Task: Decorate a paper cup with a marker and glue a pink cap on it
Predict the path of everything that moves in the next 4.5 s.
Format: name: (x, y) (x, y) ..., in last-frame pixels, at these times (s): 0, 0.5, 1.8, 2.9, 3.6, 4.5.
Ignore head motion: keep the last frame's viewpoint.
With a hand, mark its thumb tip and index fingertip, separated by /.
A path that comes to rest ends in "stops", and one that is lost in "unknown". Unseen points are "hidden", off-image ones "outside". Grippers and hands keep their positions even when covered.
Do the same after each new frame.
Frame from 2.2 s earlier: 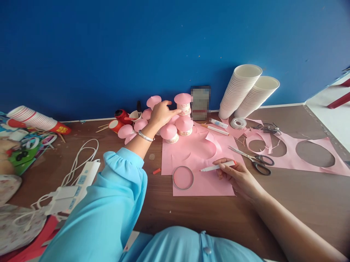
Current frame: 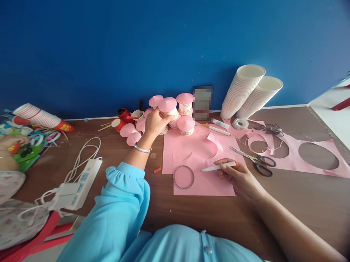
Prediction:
left hand: (172, 117)/(166, 115) (173, 117)/(165, 112) (181, 193)/(179, 160) (182, 197)/(181, 165) (177, 194)/(182, 192) (177, 205)/(185, 199)

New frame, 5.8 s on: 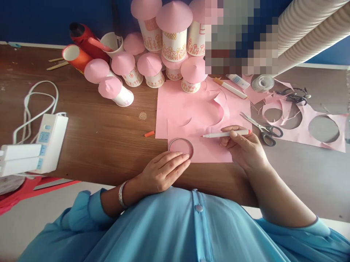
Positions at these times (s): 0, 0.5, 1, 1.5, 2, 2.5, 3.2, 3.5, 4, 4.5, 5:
white marker with orange end: (226, 134) (228, 134) (230, 135) (230, 134) (229, 135) (229, 135) (226, 134) (224, 129) (167, 130) (163, 133) (176, 123)
left hand: (181, 167)/(191, 163) (190, 175)/(194, 150) (178, 161)/(187, 137) (178, 160)/(187, 137) (178, 160)/(186, 137) (177, 165)/(182, 142) (192, 187)/(201, 157) stops
right hand: (230, 131)/(223, 130) (230, 132)/(224, 130) (233, 133)/(225, 131) (234, 132)/(225, 131) (233, 133)/(225, 131) (232, 132)/(225, 131) (229, 131)/(223, 130) (223, 127)/(218, 126) (162, 127)/(168, 130) (158, 133)/(165, 135) (171, 123)/(175, 125)

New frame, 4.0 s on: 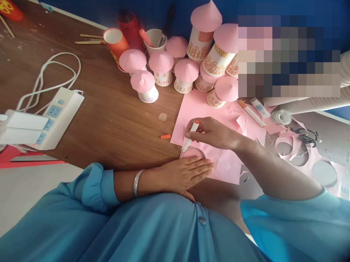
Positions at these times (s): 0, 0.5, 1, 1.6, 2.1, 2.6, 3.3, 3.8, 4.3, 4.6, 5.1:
white marker with orange end: (189, 138) (183, 140) (198, 133) (224, 145) (229, 156) (229, 178) (217, 197) (213, 198) (211, 197) (209, 195) (219, 199)
left hand: (199, 202)/(211, 171) (199, 200)/(211, 171) (198, 200)/(211, 172) (194, 205)/(210, 170) (194, 208)/(209, 169) (196, 207)/(209, 167) (195, 206)/(215, 170) (194, 205)/(213, 169) (193, 203)/(214, 170) unknown
right hand: (185, 134)/(189, 138) (178, 139)/(185, 142) (194, 132)/(196, 135) (221, 145)/(219, 147) (227, 156)/(223, 156) (228, 179)/(226, 177) (217, 200)/(213, 197) (213, 200)/(209, 199) (209, 197)/(207, 196) (207, 197)/(206, 195) (219, 204)/(214, 199)

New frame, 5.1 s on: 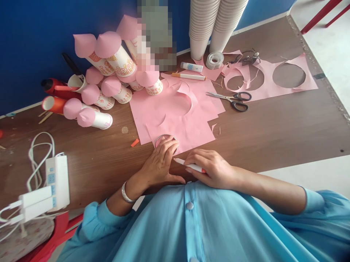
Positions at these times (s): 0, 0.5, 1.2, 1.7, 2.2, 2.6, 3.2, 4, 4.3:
white marker with orange end: (189, 164) (186, 128) (166, 130) (167, 140) (137, 175) (150, 174) (152, 171) (145, 168) (142, 165)
metal ring: (166, 146) (165, 146) (163, 144) (161, 148) (161, 149) (162, 150) (161, 150) (159, 151) (158, 151)
left hand: (186, 185)/(181, 144) (186, 183)/(181, 143) (172, 169)/(176, 156) (159, 129)/(165, 129) (146, 172)/(140, 172) (158, 171)/(154, 173) (160, 168)/(157, 170) (152, 165)/(148, 167) (150, 162)/(146, 164)
right hand: (189, 169)/(186, 167) (181, 150)/(167, 133) (170, 153)/(157, 141) (170, 156)/(151, 138) (172, 155)/(152, 135) (172, 158)/(155, 139) stops

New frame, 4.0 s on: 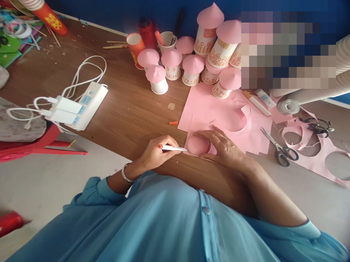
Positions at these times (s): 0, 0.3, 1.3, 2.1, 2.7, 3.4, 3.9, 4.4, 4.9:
white marker with orange end: (173, 148) (172, 144) (172, 117) (211, 93) (191, 72) (175, 68) (179, 72) (198, 89) (204, 97)
small orange marker cap: (173, 123) (173, 123) (173, 123) (173, 123) (173, 123) (173, 123) (192, 110) (219, 102) (219, 106)
metal ring: (199, 144) (198, 144) (198, 144) (199, 139) (201, 134) (202, 131) stops
left hand: (181, 151)/(176, 149) (180, 147)/(175, 145) (182, 122)/(174, 118) (216, 97)/(203, 95) (192, 73)/(184, 79) (178, 72)/(173, 74) (182, 77)/(176, 78) (199, 98)/(194, 94) (202, 105)/(196, 104)
right hand: (199, 156)/(198, 132) (199, 156)/(197, 132) (198, 155)/(196, 132) (199, 151)/(197, 132) (201, 145)/(199, 133) (197, 126)/(193, 129) (194, 109)/(189, 110) (224, 102)/(222, 102) (223, 103)/(216, 108)

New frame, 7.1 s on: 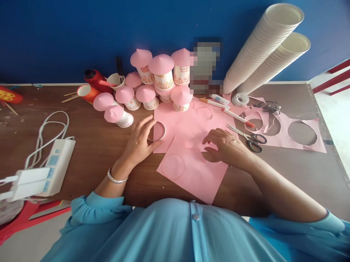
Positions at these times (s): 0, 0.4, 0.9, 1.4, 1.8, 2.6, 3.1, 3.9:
pink paper sheet with curved cutouts: (194, 164) (195, 166) (194, 169) (182, 150) (173, 138) (177, 142) (179, 142) (175, 139)
black-handled scissors: (249, 138) (249, 138) (249, 138) (240, 132) (246, 136) (226, 165) (205, 181) (199, 171)
left hand: (164, 140)/(159, 120) (169, 149)/(170, 136) (175, 157)/(174, 142) unknown
right hand: (206, 146)/(204, 143) (201, 155)/(201, 157) (197, 157)/(196, 158) (250, 130)/(244, 125) (253, 142)/(246, 134) (229, 175)/(224, 163) (208, 192)/(197, 179) (201, 180)/(193, 174)

